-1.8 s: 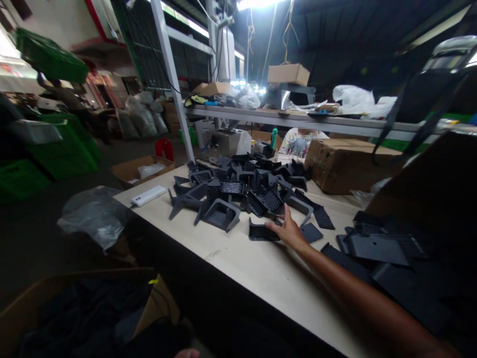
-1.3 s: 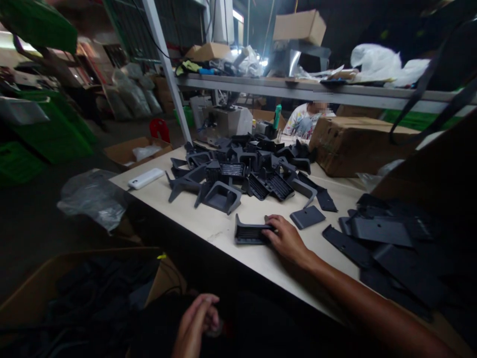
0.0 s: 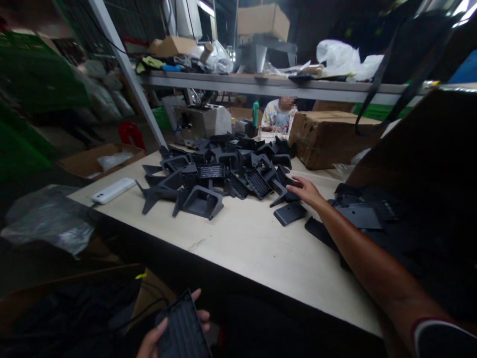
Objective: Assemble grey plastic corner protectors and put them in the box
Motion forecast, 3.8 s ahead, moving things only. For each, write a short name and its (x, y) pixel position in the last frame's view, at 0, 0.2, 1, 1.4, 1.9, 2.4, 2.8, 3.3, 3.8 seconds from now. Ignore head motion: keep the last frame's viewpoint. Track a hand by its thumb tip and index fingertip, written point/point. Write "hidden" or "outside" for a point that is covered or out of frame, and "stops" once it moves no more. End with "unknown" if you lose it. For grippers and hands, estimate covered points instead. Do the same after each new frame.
ribbed grey plastic bracket: (192, 320) (181, 340) (199, 339) (202, 321) (199, 322) (193, 309) (185, 314) (175, 311) (175, 294)
grey plastic cover plate with keyhole: (290, 213) (287, 215) (255, 250) (227, 266) (226, 263) (170, 319) (170, 323) (167, 318) (172, 325)
right hand: (286, 186)/(289, 178) (292, 206)/(293, 196) (276, 227)/(265, 217) (255, 243)/(247, 219) (269, 247)/(255, 228) (204, 326)/(199, 280) (184, 345)/(180, 298) (178, 348)/(175, 298) (175, 301)/(176, 298)

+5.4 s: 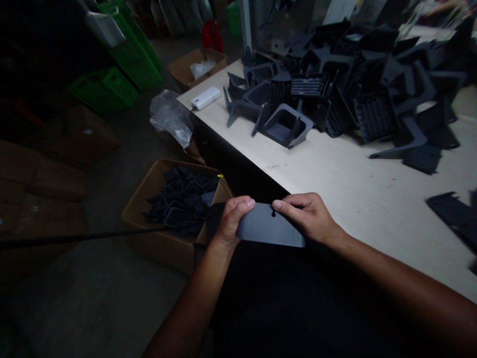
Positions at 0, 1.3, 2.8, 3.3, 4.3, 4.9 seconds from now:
ribbed grey plastic bracket: hidden (250, 197) (246, 214) (232, 217) hidden hidden
grey plastic cover plate with keyhole: (270, 226) (252, 223) (259, 230) (252, 239) (291, 252) (258, 222)
left hand: (254, 199)/(244, 215) (233, 191)/(251, 199) (239, 201)/(249, 199) (228, 201)/(236, 201) (267, 235)/(261, 234) (230, 220)/(245, 211)
right hand: (273, 205)/(280, 220) (257, 236)/(260, 231) (266, 224)/(252, 217) (267, 236)/(254, 223) (274, 237)/(282, 236) (273, 232)/(266, 229)

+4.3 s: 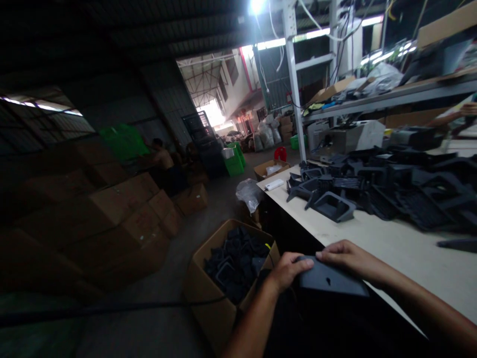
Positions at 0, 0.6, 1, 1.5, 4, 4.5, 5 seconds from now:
grey plastic cover plate with keyhole: (329, 278) (304, 249) (308, 264) (311, 260) hidden hidden hidden
ribbed grey plastic bracket: (332, 206) (332, 206) (332, 206) (332, 206) hidden (321, 241) (302, 250)
grey plastic cover plate with keyhole: outside outside outside outside outside outside (467, 236)
left hand: (310, 258)/(308, 266) (287, 240)/(296, 245) (301, 243)/(308, 246) (303, 238)/(305, 246) (302, 242)/(308, 244) (318, 227)/(324, 230) (308, 237)/(311, 243)
right hand: (313, 253)/(323, 268) (312, 251)/(310, 258) (312, 264)/(304, 264) (312, 247)/(308, 252) unknown

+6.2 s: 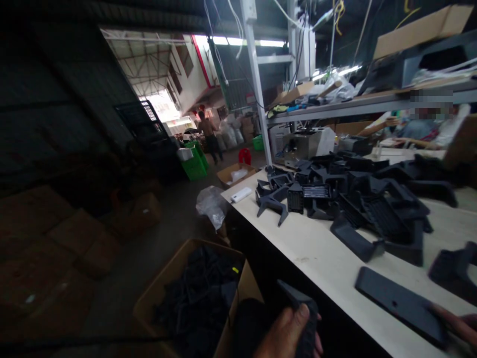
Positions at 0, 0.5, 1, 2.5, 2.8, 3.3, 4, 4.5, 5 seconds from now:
ribbed grey plastic bracket: (302, 313) (290, 317) (286, 314) (286, 309) (286, 308) (287, 313) (289, 306) (296, 316) hidden
grey plastic cover plate with keyhole: hidden hidden (364, 277) (298, 306) (299, 306) (300, 308) (306, 323) (307, 318) (309, 322)
left hand: (298, 304)/(318, 320) (265, 287)/(304, 304) (261, 284)/(292, 289) (274, 282)/(302, 286) (275, 281)/(300, 283) (277, 282)/(297, 278) (279, 274)/(286, 283) (293, 280)/(300, 293) (293, 288)/(286, 314)

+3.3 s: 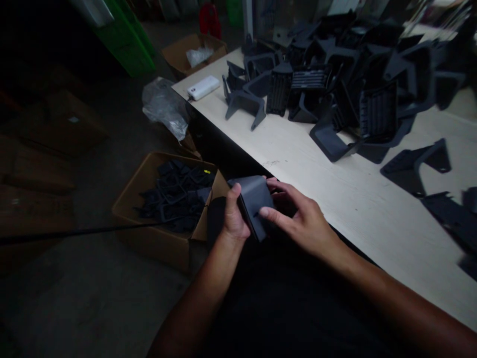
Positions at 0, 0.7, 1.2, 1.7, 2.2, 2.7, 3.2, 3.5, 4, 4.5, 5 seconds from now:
ribbed grey plastic bracket: (244, 207) (247, 202) (253, 209) hidden hidden hidden (242, 188) (251, 196) (248, 199) stops
grey plastic cover plate with keyhole: (258, 204) (263, 219) (267, 215) (266, 219) (273, 211) (245, 178) (248, 211) (262, 211) (260, 211) (259, 214) (257, 214)
left hand: (237, 182)/(261, 178) (240, 174)/(247, 183) (256, 179)/(262, 190) (255, 186)/(244, 208) (252, 191)/(252, 204) (224, 180)/(228, 181) (242, 173)/(259, 177) (250, 180)/(255, 182) (244, 182)/(251, 183) stops
right hand: (261, 213)/(265, 184) (259, 216)/(258, 209) (262, 217)/(267, 213) (273, 203)/(273, 208) (267, 187)/(284, 206) (283, 167)/(279, 179) (254, 217)/(248, 213) (260, 206)/(256, 208) (246, 225)/(251, 212) (256, 220)/(254, 219) (256, 221)/(252, 213)

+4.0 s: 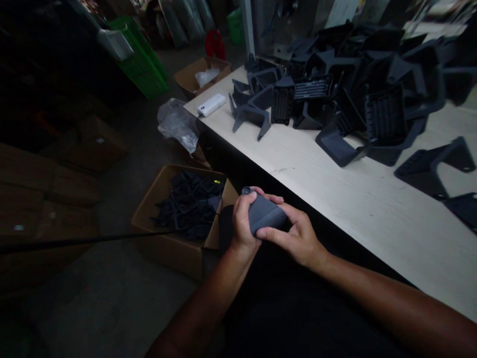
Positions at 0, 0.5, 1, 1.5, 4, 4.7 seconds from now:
ribbed grey plastic bracket: (259, 209) (257, 211) (256, 211) hidden (235, 214) hidden
grey plastic cover plate with keyhole: (271, 220) (270, 223) (269, 223) (267, 228) (244, 227) (247, 237)
left hand: (254, 192)/(260, 193) (253, 193)/(261, 194) (251, 193)/(261, 195) (252, 196)/(257, 196) (227, 207)/(243, 205) (225, 209)/(235, 216)
right hand: (258, 234)/(263, 221) (267, 229)/(265, 227) (267, 230)/(263, 222) (278, 220)/(276, 232) (246, 228)/(242, 212) (256, 236)/(250, 234)

